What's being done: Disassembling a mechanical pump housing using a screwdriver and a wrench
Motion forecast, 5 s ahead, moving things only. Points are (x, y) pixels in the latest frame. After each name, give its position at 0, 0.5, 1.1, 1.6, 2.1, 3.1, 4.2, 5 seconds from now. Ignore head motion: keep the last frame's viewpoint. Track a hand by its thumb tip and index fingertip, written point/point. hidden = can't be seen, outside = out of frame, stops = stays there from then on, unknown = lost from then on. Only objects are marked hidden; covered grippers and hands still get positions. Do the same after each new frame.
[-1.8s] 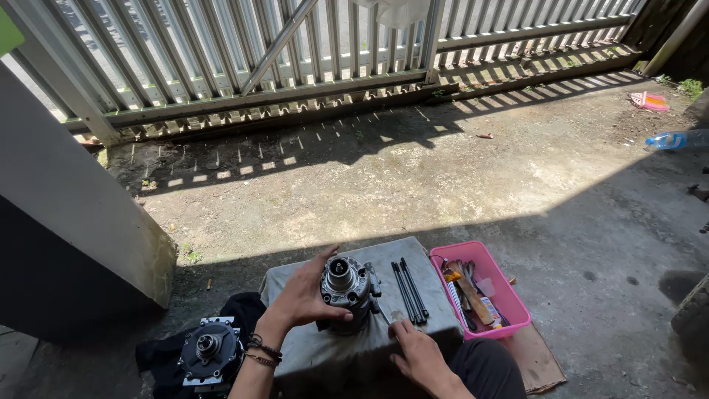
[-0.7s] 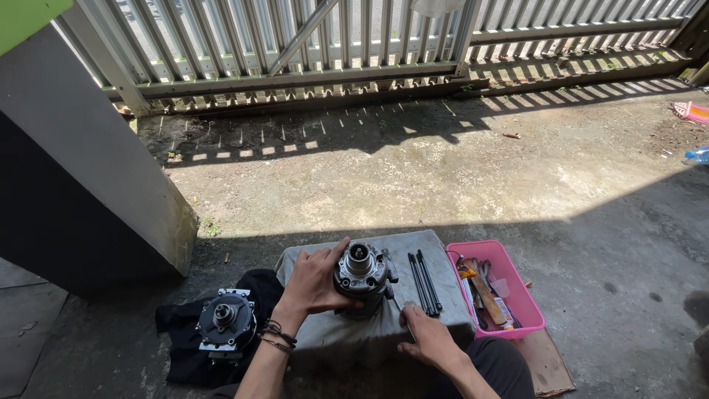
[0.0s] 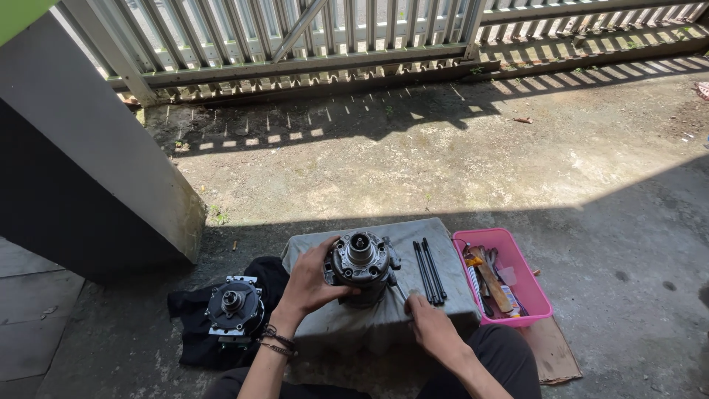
silver L-shaped socket wrench: (403, 297) (418, 288) (372, 285) (371, 289) (369, 292) (350, 317) (358, 306) (359, 303)
left hand: (356, 293)/(341, 236) (357, 295)/(339, 237) (358, 297)/(341, 240) (358, 297)/(341, 239) (361, 291)/(341, 238) (353, 268)/(358, 267) (368, 236)/(376, 241) (360, 235)/(373, 239)
right hand: (416, 322)/(410, 308) (434, 307)/(438, 307) (391, 306)/(394, 310) (386, 315)/(391, 318) (380, 318)/(387, 324) (350, 319)/(339, 327) (353, 330)/(356, 347) (357, 329)/(357, 345)

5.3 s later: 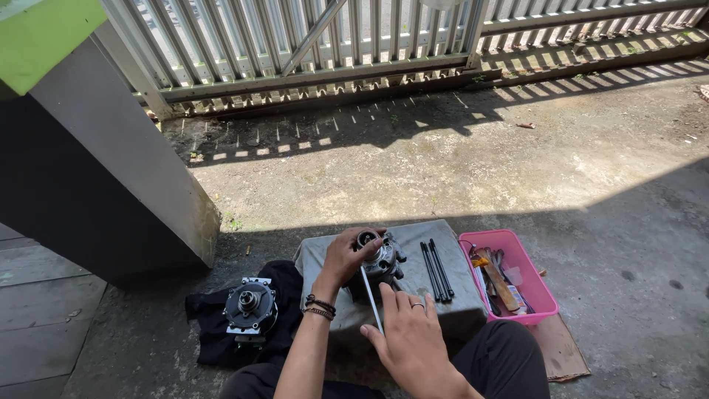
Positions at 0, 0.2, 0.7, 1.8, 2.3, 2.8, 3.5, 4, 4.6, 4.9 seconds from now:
silver L-shaped socket wrench: (371, 299) (368, 288) (369, 276) (374, 284) (374, 280) (384, 252) (383, 235) (386, 278) (378, 282) (376, 307)
left hand: (383, 243)/(384, 234) (381, 240)/(384, 230) (383, 241)/(383, 231) (364, 275)/(350, 242) (355, 277)/(354, 248) (367, 274)/(359, 248) (370, 275)/(356, 247) (356, 273)/(341, 236) (361, 266)/(370, 257) (358, 267)/(367, 259)
right hand: (364, 328)/(388, 286) (313, 363)/(312, 332) (387, 321)/(376, 276) (394, 322)/(394, 307) (404, 302)/(407, 297) (409, 233)/(405, 233) (403, 235)/(406, 243) (400, 294)/(406, 301) (387, 299)/(390, 315) (370, 305)/(372, 315)

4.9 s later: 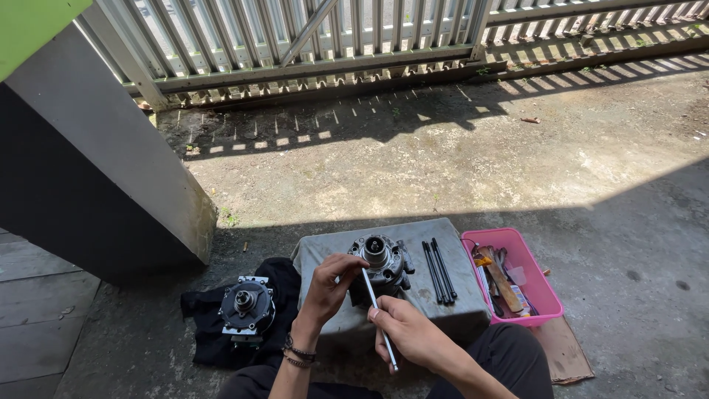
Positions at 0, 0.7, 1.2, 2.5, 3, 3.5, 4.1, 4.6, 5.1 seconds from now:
silver L-shaped socket wrench: (378, 315) (359, 324) (399, 276) (383, 314) (363, 322) (396, 254) (397, 249) (400, 299) (378, 316)
right hand: (372, 313)/(374, 324) (354, 319)/(350, 334) (419, 287)/(424, 293) (385, 333)/(378, 324) (358, 344)/(358, 361) (426, 252)/(423, 227) (428, 248)/(427, 241) (412, 327)/(417, 318) (387, 370)/(395, 353)

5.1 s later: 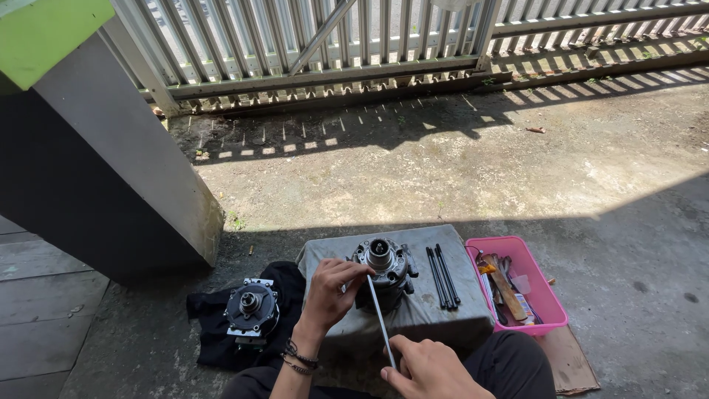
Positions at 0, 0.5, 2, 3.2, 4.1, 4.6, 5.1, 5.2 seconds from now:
silver L-shaped socket wrench: (381, 320) (359, 321) (400, 254) (383, 312) (355, 319) (406, 277) (395, 252) (398, 252)
left hand: (363, 281)/(373, 272) (358, 277)/(368, 270) (371, 277)/(374, 274) (361, 277)/(371, 268) (361, 282)/(370, 275) (367, 278)/(372, 271) (368, 271)/(373, 265) (367, 261)/(375, 257)
right hand: (389, 375)/(397, 358) (349, 369)/(354, 376) (436, 251)/(424, 221) (389, 359)/(399, 349) (334, 366)/(339, 389) (443, 288)/(443, 274) (419, 245)/(421, 230) (425, 250)/(423, 244)

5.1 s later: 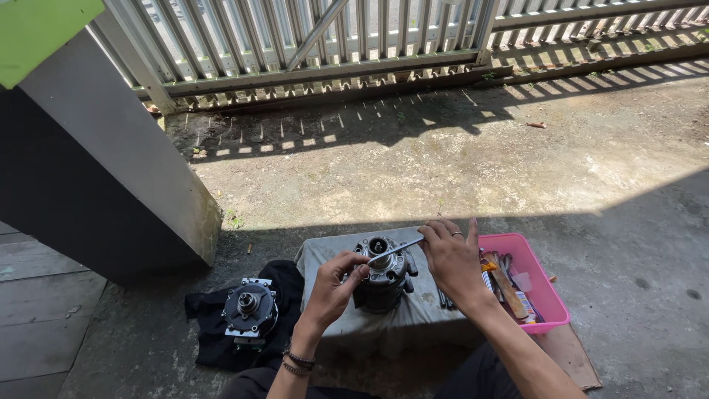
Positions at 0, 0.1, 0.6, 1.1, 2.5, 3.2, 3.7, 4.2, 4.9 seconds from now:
silver L-shaped socket wrench: (397, 249) (399, 249) (400, 284) (392, 321) (352, 323) (402, 251) (405, 267) (390, 307) (358, 329)
left hand: (369, 269)/(374, 263) (367, 260)/(375, 255) (362, 273)/(374, 263) (365, 278)/(377, 272) (361, 281)/(371, 273) (367, 277)/(368, 270) (367, 274)/(375, 254) (364, 278)/(373, 268) (357, 282)/(369, 274)
right hand: (420, 242)/(422, 227) (426, 246)/(425, 241) (423, 305)/(428, 306) (404, 358)/(407, 344) (339, 351)/(341, 367) (426, 246)/(426, 221) (431, 277)/(437, 279) (401, 345)/(402, 344) (351, 370)/(353, 384)

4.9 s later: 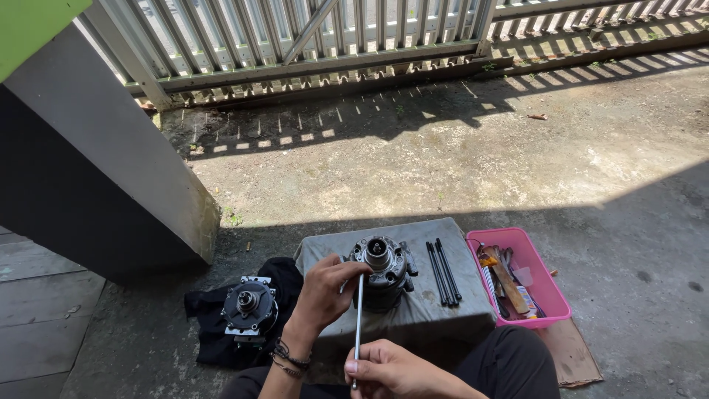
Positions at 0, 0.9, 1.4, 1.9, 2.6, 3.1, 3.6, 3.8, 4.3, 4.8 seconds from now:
silver L-shaped socket wrench: (358, 326) (397, 250) (399, 255) (393, 299) (386, 321) (402, 255) (397, 247) (403, 261) (391, 305) (370, 317)
right hand: (352, 367)/(354, 381) (423, 243)/(427, 217) (432, 254)/(430, 246) (411, 334)/(410, 336) (395, 361)/(388, 359) (431, 256)/(427, 220) (427, 239)/(425, 222) (438, 268)/(434, 257) (410, 346)/(404, 330) (367, 370)/(378, 374)

